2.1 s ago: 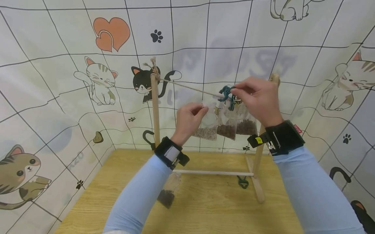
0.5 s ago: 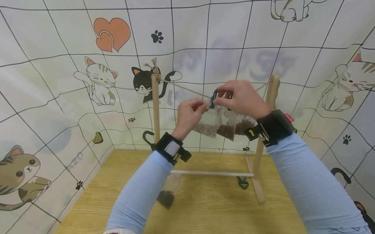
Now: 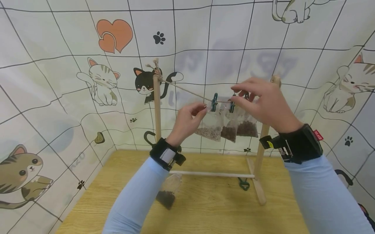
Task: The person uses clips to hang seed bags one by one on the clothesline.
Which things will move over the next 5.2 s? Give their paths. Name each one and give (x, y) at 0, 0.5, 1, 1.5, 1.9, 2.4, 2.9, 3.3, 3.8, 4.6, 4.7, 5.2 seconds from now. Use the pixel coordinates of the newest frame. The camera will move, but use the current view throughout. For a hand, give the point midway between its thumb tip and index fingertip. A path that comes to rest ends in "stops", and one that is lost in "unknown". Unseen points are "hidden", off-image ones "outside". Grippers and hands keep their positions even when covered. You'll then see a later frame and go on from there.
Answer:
teal plastic clip: (244, 184) (244, 184) (244, 184) (244, 184) (244, 184) (244, 184) (244, 184) (244, 187) (230, 174) (212, 176) (212, 176) (212, 179)
left hand: (209, 109) (200, 116) (191, 140) (189, 158) (191, 165) (199, 171) (207, 175) (206, 175) (208, 175) (216, 180) stops
right hand: (235, 94) (258, 117) (250, 147) (246, 164) (246, 171) (246, 179) (245, 189) (247, 194) (232, 182) (217, 185) (217, 185) (220, 180)

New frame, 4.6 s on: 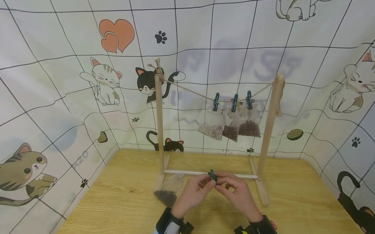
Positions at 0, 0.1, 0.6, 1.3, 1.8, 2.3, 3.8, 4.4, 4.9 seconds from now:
clear bag of dark seeds: (169, 192) (169, 192) (169, 192) (169, 192) (169, 192) (174, 194) (174, 194) (184, 186) (193, 171)
teal plastic clip: (213, 177) (212, 176) (213, 180) (215, 185) (216, 189) (217, 191) (217, 191) (220, 183) (226, 156)
left hand: (218, 180) (218, 181) (218, 183) (218, 186) (183, 172) (179, 179) (180, 180) (187, 175) (189, 155)
right hand: (218, 186) (218, 186) (222, 180) (222, 183) (224, 184) (225, 186) (224, 186) (229, 181) (237, 156)

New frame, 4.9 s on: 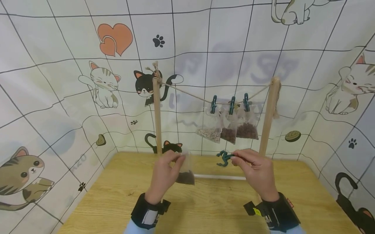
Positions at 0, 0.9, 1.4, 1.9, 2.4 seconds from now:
clear bag of dark seeds: (185, 170) (187, 138) (188, 125) (187, 121) (186, 123)
teal plastic clip: (224, 158) (218, 109) (203, 96) (195, 93) (193, 96)
left hand: (187, 157) (189, 121) (191, 108) (192, 102) (192, 102)
right hand: (235, 158) (227, 107) (211, 89) (201, 87) (197, 91)

